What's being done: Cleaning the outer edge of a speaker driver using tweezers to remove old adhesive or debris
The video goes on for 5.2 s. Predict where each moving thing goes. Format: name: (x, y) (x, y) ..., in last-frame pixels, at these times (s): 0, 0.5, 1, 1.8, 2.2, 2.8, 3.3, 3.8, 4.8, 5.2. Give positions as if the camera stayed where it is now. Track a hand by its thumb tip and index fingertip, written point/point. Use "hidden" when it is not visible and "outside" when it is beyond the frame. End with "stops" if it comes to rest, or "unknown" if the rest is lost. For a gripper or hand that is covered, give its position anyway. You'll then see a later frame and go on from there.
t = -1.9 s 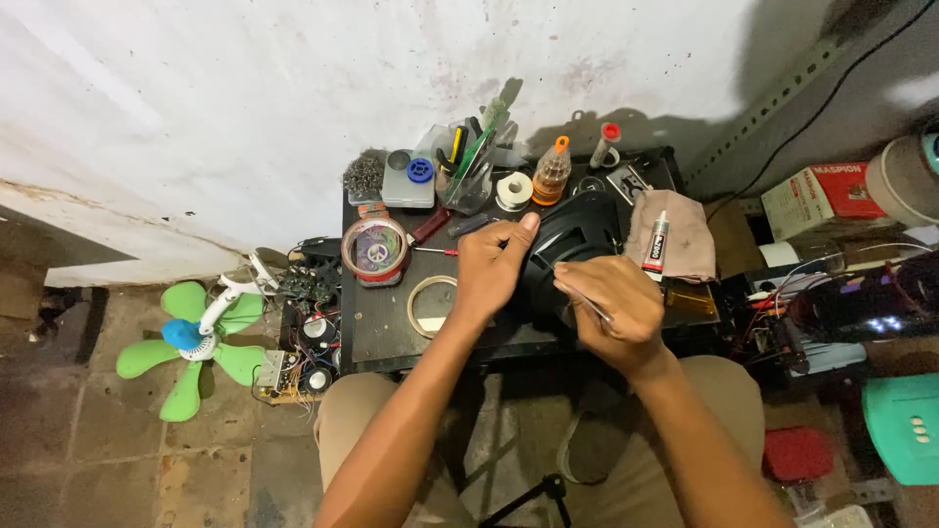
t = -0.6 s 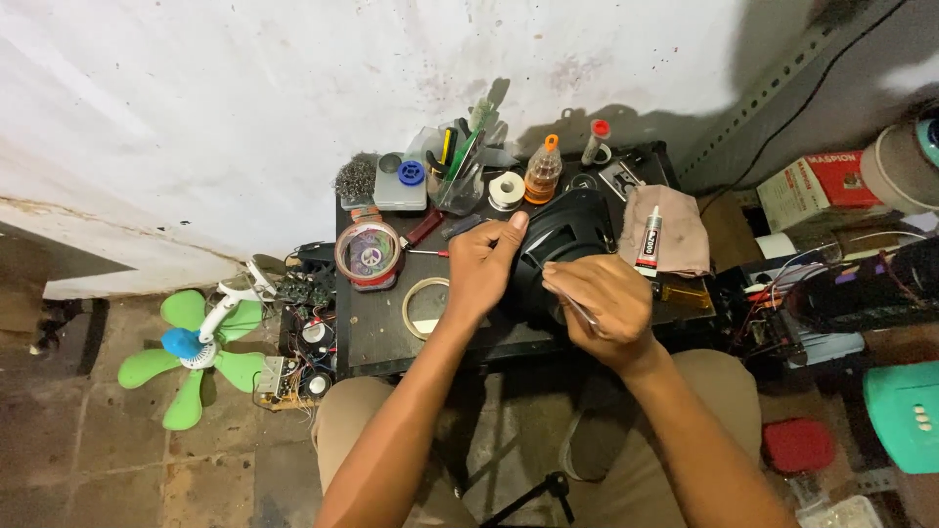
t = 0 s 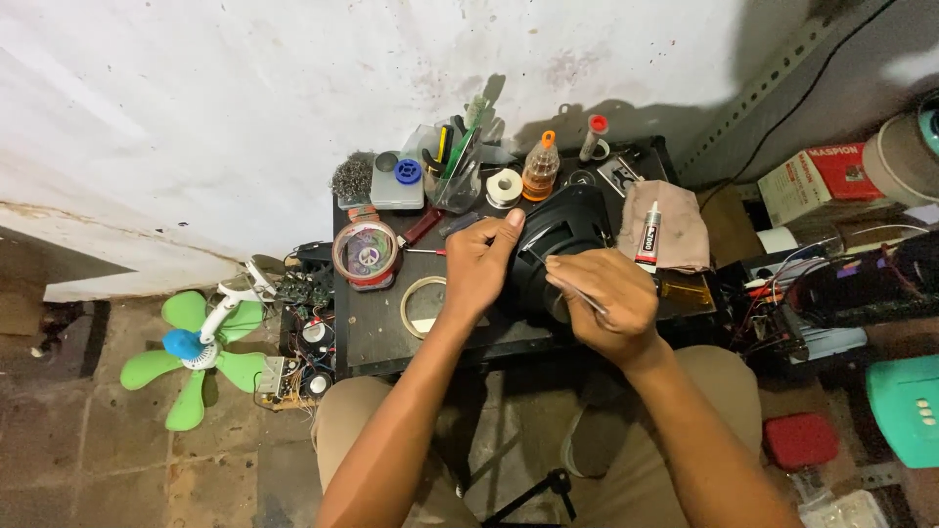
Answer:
metal tweezers: (577, 292) (570, 289) (562, 288) (574, 279) (572, 275) (571, 279) (570, 280) (575, 272) stops

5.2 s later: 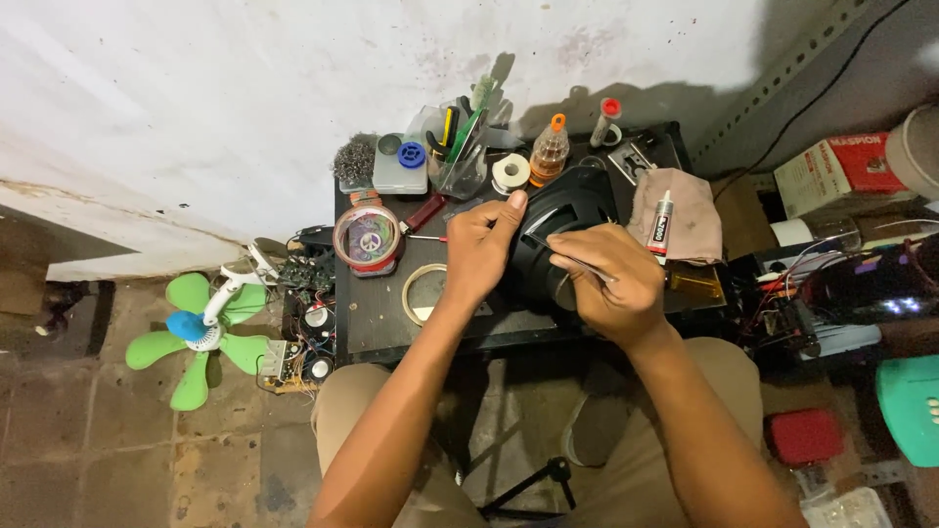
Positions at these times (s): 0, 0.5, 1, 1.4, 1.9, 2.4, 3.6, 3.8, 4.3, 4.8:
metal tweezers: (580, 263) (576, 266) (579, 253) (575, 255) (561, 270) (563, 272) (568, 268) (568, 265) (573, 263) (574, 255)
right hand: (556, 246)/(547, 249) (556, 241)/(542, 256) (553, 243)/(547, 240) (551, 247)/(543, 242) (539, 254)/(533, 253) (539, 248)/(532, 255) (541, 248)/(539, 256) (541, 249)/(538, 255) (541, 244)/(540, 250) (546, 238)/(542, 244)

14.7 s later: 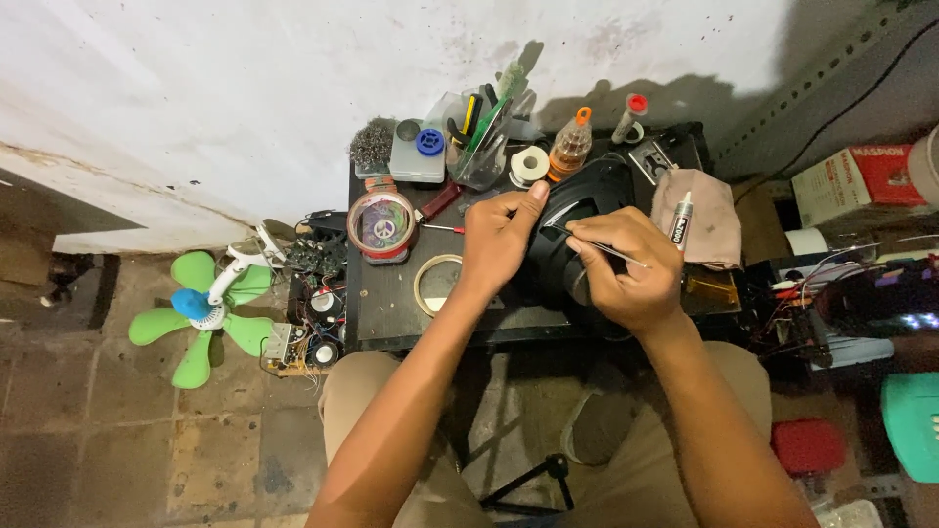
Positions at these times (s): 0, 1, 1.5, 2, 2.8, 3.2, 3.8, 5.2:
black speaker driver: (578, 230) (579, 232) (581, 232) (580, 253) (576, 254) stops
metal tweezers: (600, 246) (584, 273) (646, 233) (681, 217) (597, 263) (588, 263) (581, 268) (592, 254)
right hand: (569, 230)/(570, 232) (571, 244)/(557, 251) (604, 221)/(614, 220) (650, 212)/(648, 207) (557, 256)/(567, 246) (549, 252)/(557, 249) (551, 248)/(551, 251) (557, 240)/(558, 241)

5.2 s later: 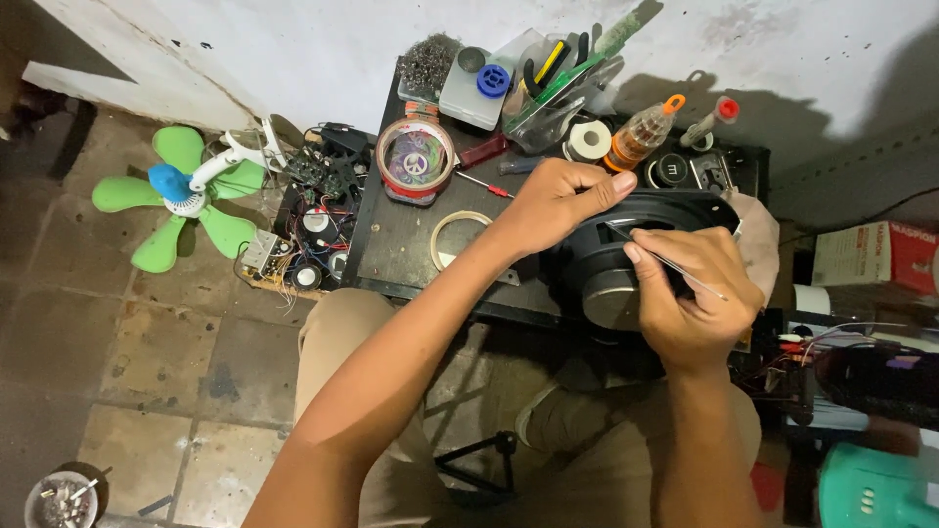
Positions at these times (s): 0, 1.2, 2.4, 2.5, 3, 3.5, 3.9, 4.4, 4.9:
left hand: (626, 174)/(590, 225) (632, 180)/(571, 201) (627, 174)/(590, 227) (627, 174)/(590, 226) (632, 179)/(569, 202) (632, 178)/(568, 200) (631, 178)/(569, 202) (631, 178)/(576, 206) (632, 177)/(586, 213)
right hand: (632, 236)/(635, 237) (651, 236)/(649, 240) (629, 239)/(630, 245) (629, 238)/(631, 246) (646, 238)/(646, 244) (639, 237)/(640, 244) stops

